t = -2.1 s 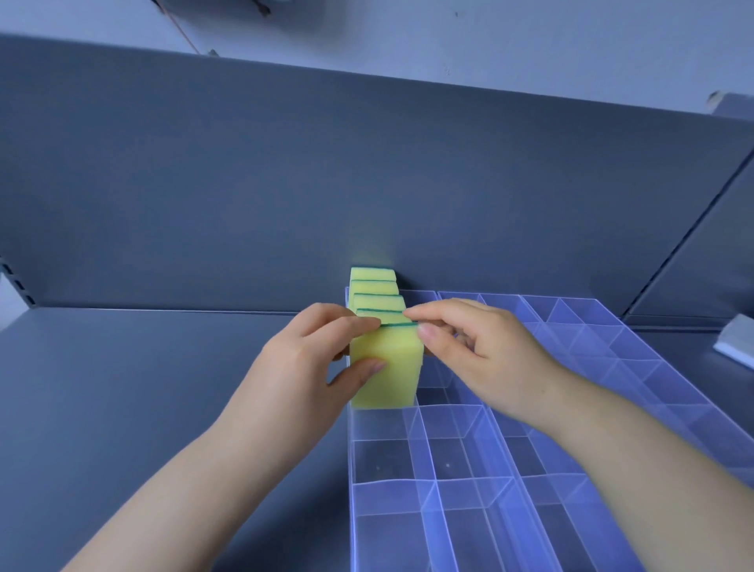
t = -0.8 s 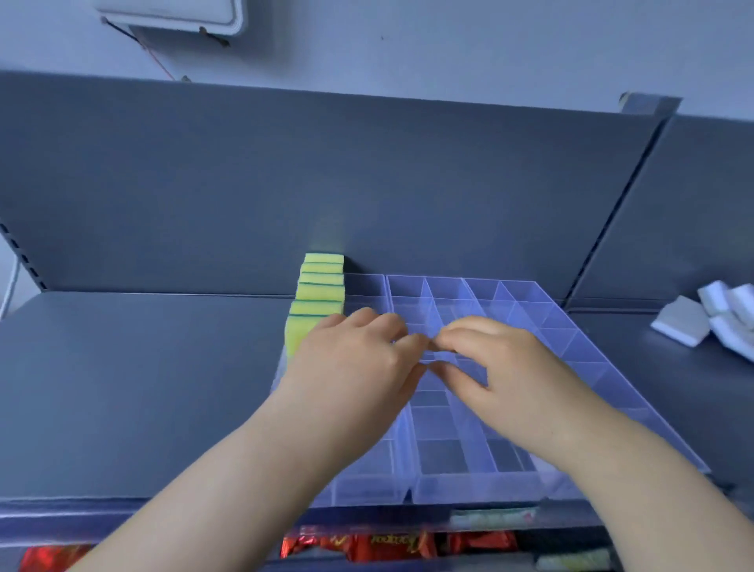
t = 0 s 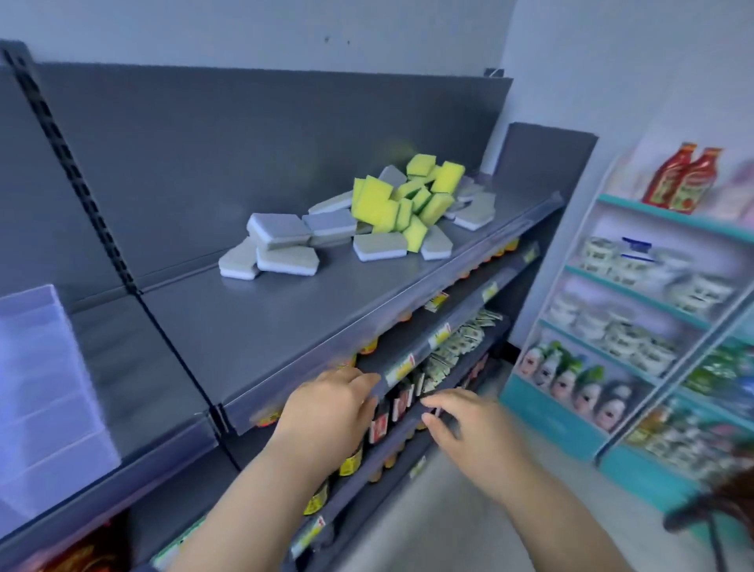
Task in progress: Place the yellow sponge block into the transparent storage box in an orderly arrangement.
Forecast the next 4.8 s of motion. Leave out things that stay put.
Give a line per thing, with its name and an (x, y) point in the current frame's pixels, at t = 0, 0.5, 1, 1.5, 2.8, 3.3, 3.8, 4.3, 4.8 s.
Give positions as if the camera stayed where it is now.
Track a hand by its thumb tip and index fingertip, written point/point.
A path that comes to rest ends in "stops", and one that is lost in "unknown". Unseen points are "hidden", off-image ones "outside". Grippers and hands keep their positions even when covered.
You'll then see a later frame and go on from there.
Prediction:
yellow sponge with green pad: (436, 209) (436, 209) (436, 209) (424, 208) (459, 178) (445, 186) (438, 263) (384, 473) outside
yellow sponge with green pad: (419, 199) (419, 199) (418, 197) (416, 195) (442, 171) (443, 179) (442, 300) (428, 560) outside
left hand: (368, 413)/(370, 397) (447, 259)/(443, 269) (433, 215)/(441, 202) (423, 211)/(417, 194) (450, 193)/(449, 165) (467, 172)/(444, 173) (467, 300)/(446, 286) (448, 531)/outside outside
right hand: (423, 412)/(416, 398) (470, 272)/(463, 271) (485, 203)/(478, 199) (439, 193)/(426, 181) (484, 167)/(486, 159) (482, 172)/(475, 165) (481, 239)/(456, 222) (433, 452)/(389, 450) outside

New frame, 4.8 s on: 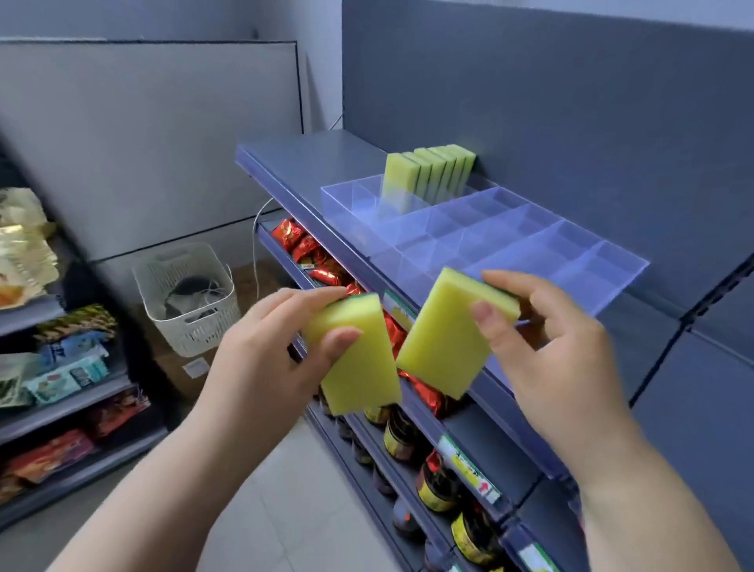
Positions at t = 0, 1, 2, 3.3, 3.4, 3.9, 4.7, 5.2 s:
yellow sponge with green pad: (457, 333) (381, 128) (377, 135) (383, 158) (383, 156) (386, 160) (373, 143) (373, 143)
yellow sponge with green pad: (355, 354) (338, 105) (336, 96) (337, 102) (335, 97) (340, 111) (350, 146) (351, 148)
left hand: (357, 325)/(348, 291) (340, 122)/(351, 108) (336, 104)/(344, 89) (344, 116)/(360, 110) (338, 112)/(362, 109) (354, 131)/(371, 123) (361, 152)/(368, 170) (364, 157)/(374, 165)
right hand: (481, 305)/(476, 278) (405, 139)/(421, 133) (405, 151)/(402, 130) (396, 173)/(390, 166) (401, 167)/(391, 162) (416, 168)/(394, 163) (392, 161)/(387, 158) (374, 157)/(384, 163)

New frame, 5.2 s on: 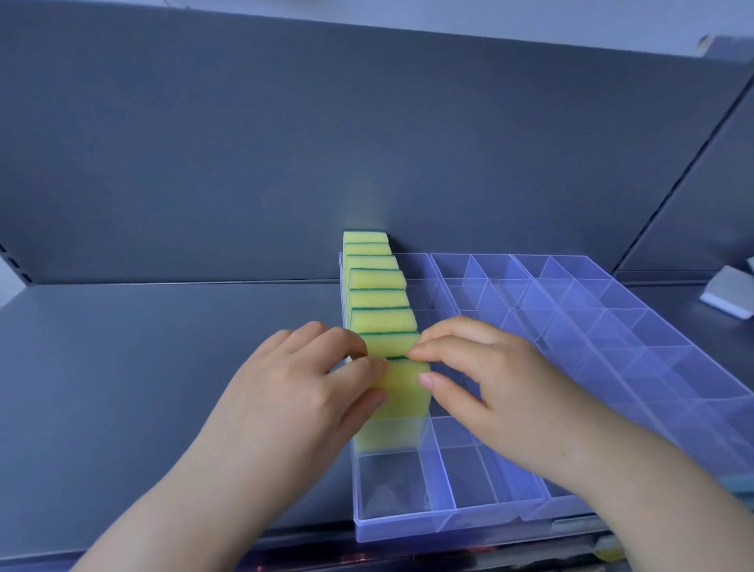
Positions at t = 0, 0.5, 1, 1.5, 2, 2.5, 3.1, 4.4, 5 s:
yellow sponge with green pad: (395, 401) (368, 393) stops
left hand: (382, 382)/(374, 368) (617, 365)/(580, 333) outside outside outside outside outside outside outside
right hand: (419, 373)/(394, 355) (625, 368)/(594, 330) outside outside outside outside outside outside outside

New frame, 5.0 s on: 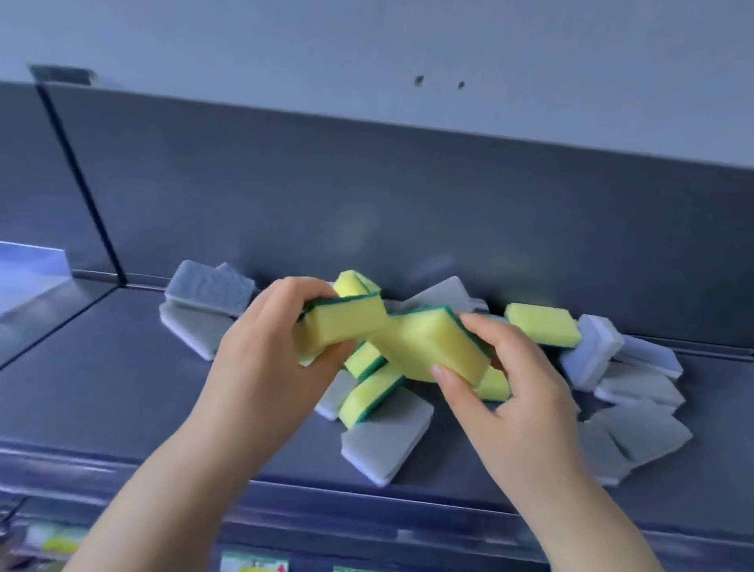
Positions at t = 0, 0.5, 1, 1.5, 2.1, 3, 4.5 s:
yellow sponge with green pad: (430, 346) outside outside outside outside outside outside
yellow sponge with green pad: (339, 323) outside outside outside outside outside outside
left hand: (357, 347)/(343, 303) outside outside outside outside outside outside
right hand: (439, 365)/(450, 315) outside outside outside outside outside outside

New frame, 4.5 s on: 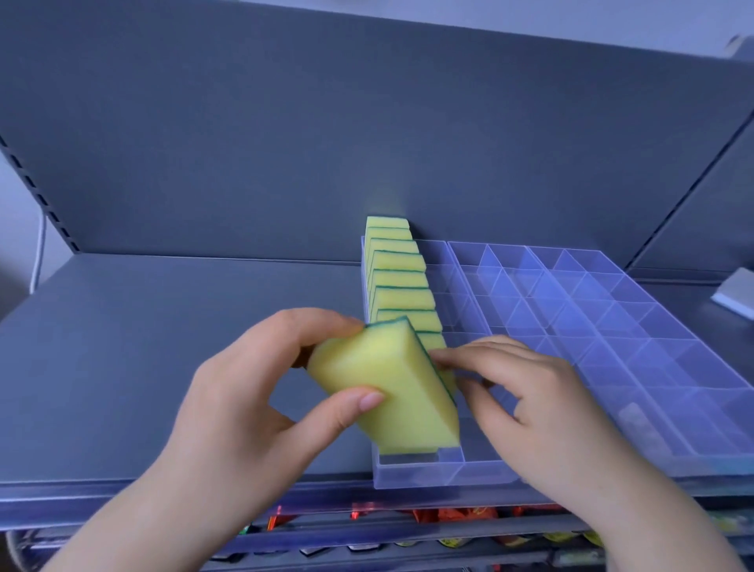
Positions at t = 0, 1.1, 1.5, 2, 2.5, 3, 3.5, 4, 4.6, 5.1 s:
yellow sponge with green pad: (447, 377) (420, 381) (418, 386) (421, 386) (424, 373) (419, 379) (415, 381) hidden hidden hidden
yellow sponge with green pad: (391, 386) (437, 437) (438, 446) (440, 448) (438, 442) (433, 444) (434, 445) (438, 479) hidden hidden
left hand: (378, 393)/(360, 330) (419, 431)/(423, 399) (420, 438)/(425, 410) (419, 439)/(425, 411) (387, 427)/(416, 417) (394, 424)/(412, 419) (410, 425)/(409, 403) (482, 393)/(477, 367) outside outside
right hand: (460, 379)/(421, 357) (460, 387)/(439, 380) (453, 387)/(429, 374) (448, 373)/(436, 373) (454, 347)/(444, 356) (451, 364)/(439, 368) (491, 375)/(423, 371) (539, 392)/(484, 347) outside outside

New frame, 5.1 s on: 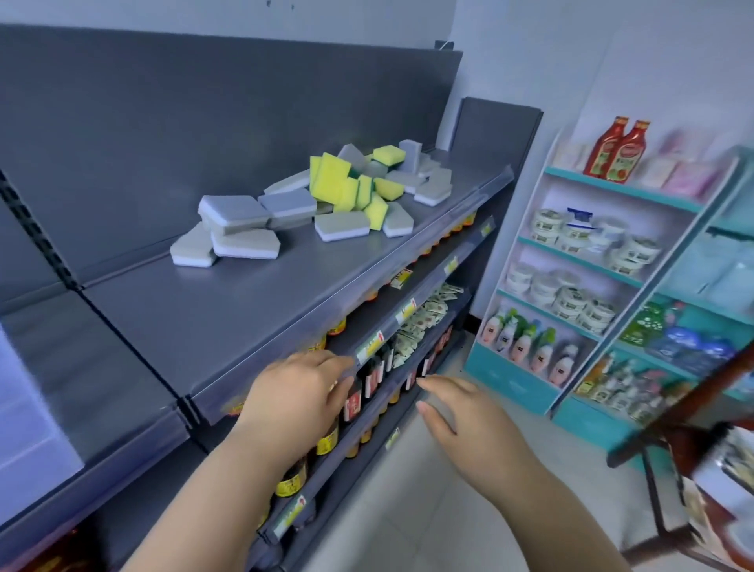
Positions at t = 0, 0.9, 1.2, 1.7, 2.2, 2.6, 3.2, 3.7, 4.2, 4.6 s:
yellow sponge with green pad: (388, 154) (388, 154) (387, 154) (365, 162) (417, 167) (414, 170) (409, 176) (411, 176) (411, 163) (384, 188)
yellow sponge with green pad: (388, 189) (388, 189) (388, 189) (388, 189) (389, 184) (401, 201) (396, 195) (410, 174) (415, 150) (390, 185)
left hand: (344, 383)/(346, 375) (402, 171)/(396, 172) (408, 155)/(399, 163) (402, 166)/(394, 178) (395, 185)/(389, 171) (403, 182)/(391, 179) (404, 188)/(385, 176) (416, 170)/(404, 154) (426, 146)/(410, 133) (408, 184)/(390, 162)
right hand: (418, 395)/(413, 369) (429, 183)/(422, 175) (410, 148)/(398, 140) (386, 162)/(367, 138) (424, 158)/(425, 136) (423, 158)/(418, 136) (421, 163)/(416, 140) (422, 166)/(418, 142) (432, 145)/(425, 126) (423, 164)/(408, 147)

